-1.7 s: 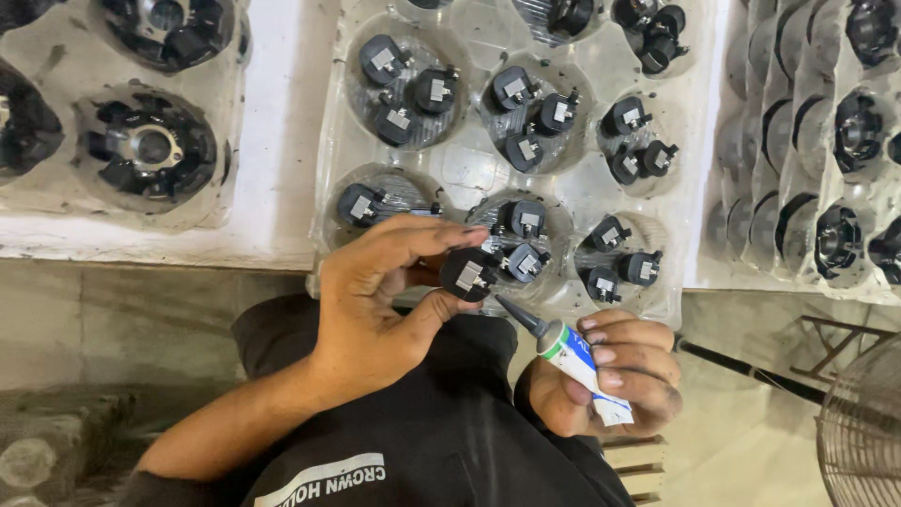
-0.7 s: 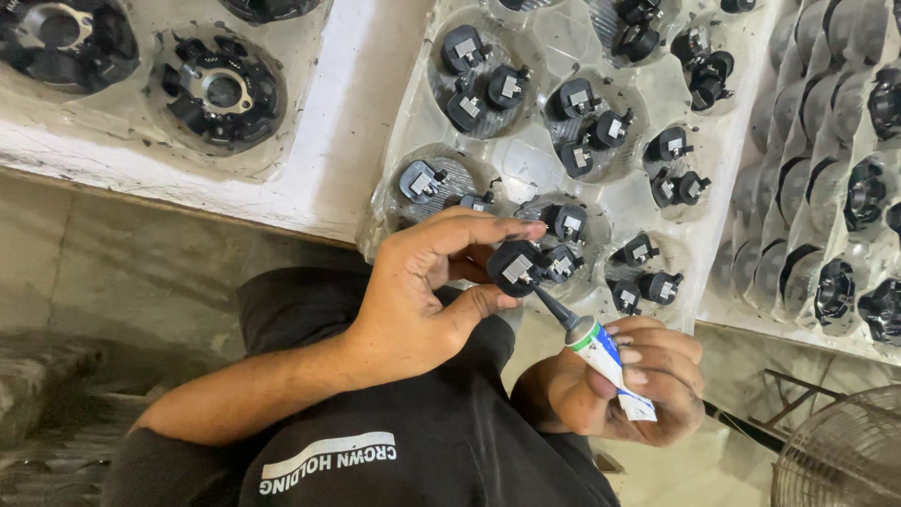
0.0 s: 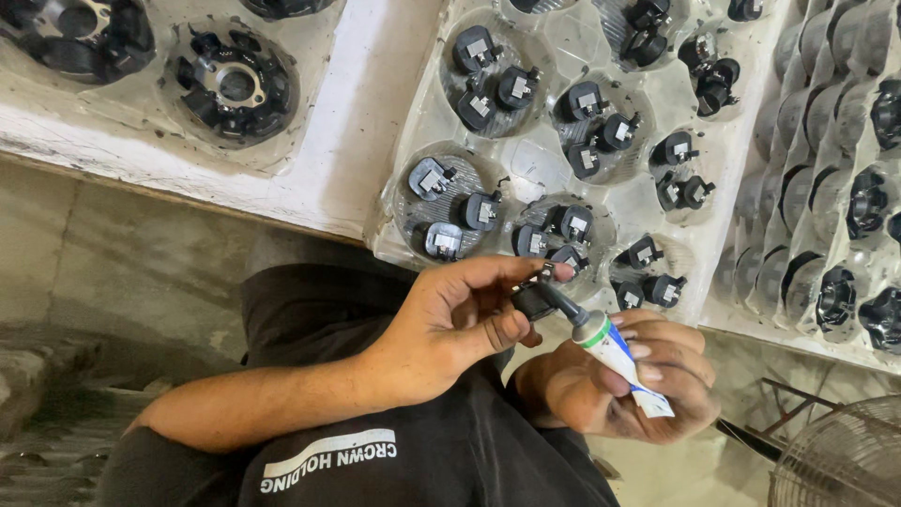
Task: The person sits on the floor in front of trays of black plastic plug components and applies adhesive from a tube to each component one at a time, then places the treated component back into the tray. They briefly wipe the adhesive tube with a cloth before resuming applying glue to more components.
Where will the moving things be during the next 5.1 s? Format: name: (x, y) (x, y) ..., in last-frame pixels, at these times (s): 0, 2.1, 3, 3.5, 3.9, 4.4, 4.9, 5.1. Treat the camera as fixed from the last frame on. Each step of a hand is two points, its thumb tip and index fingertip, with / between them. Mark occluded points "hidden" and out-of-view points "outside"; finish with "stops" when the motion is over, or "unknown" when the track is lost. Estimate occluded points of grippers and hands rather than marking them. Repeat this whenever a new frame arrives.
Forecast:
white and blue adhesive tube: (608, 348) (628, 356) (656, 367) (620, 342) (575, 326) (564, 324) (569, 327) (568, 331)
black plastic plug component: (535, 297) hidden hidden (606, 4) stops
black plastic plug component: (648, 13) hidden hidden (565, 224) (497, 226) (482, 228) (484, 232) (486, 234)
right hand: (620, 371)/(654, 373) (636, 373)/(663, 382) (650, 383)/(682, 398) (633, 383)/(659, 358) (579, 339)/(622, 355) (555, 348)/(602, 350) (579, 329)/(614, 352) (576, 332)/(611, 355)

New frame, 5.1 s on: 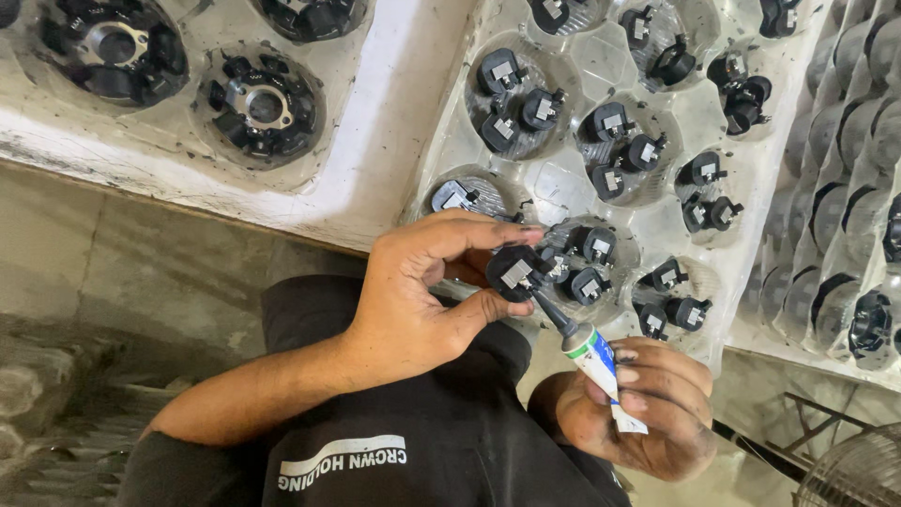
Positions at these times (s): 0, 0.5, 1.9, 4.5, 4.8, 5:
white and blue adhesive tube: (594, 361) (627, 369) (612, 376) (675, 380) (709, 385) (695, 378)
black plastic plug component: (517, 272) (527, 295) (533, 311) hidden hidden hidden
black plastic plug component: (674, 63) (674, 63) (674, 63) hidden (777, 82) (695, 189)
left hand: (503, 292)/(525, 237) (525, 329)/(536, 261) (517, 338)/(549, 290) unknown
right hand: (603, 363)/(638, 387) (639, 386)/(679, 405) (628, 382)/(662, 405) (683, 397)/(718, 415) (699, 388)/(742, 411) (695, 397)/(727, 402)

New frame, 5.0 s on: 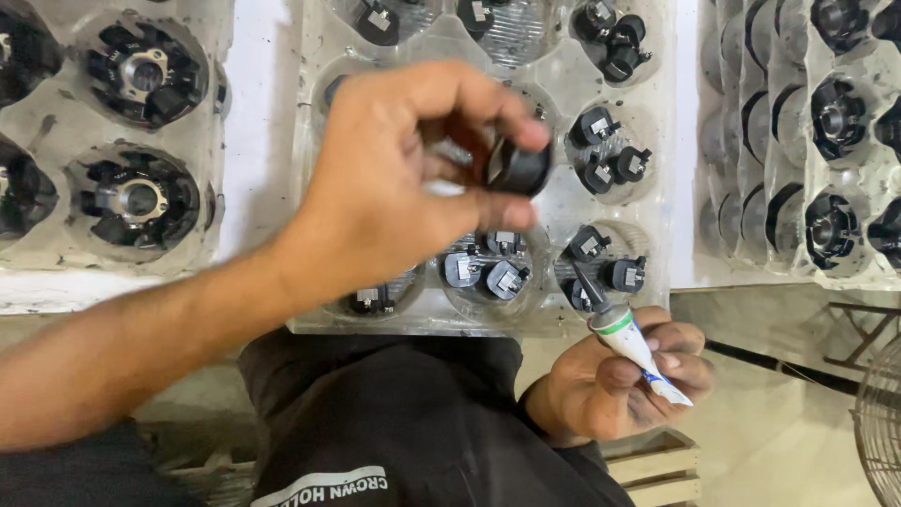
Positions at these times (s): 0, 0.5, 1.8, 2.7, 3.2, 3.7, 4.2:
white and blue adhesive tube: (626, 342) (527, 376) (501, 380) (506, 390) (505, 380) (654, 370) (639, 321)
black plastic plug component: (518, 165) (362, 306) (333, 340) (381, 364) (377, 353) (382, 363) hidden
left hand: (521, 210)/(510, 139) (413, 316)/(385, 260) (387, 335)/(379, 282) (404, 384)/(429, 306) (399, 369)/(431, 301) (425, 373)/(425, 294) unknown
right hand: (626, 364)/(667, 358) (522, 402)/(569, 392) (506, 397)/(551, 397) (510, 422)/(571, 411) (508, 400)/(561, 395) (670, 392)/(703, 380) (649, 337)/(697, 344)

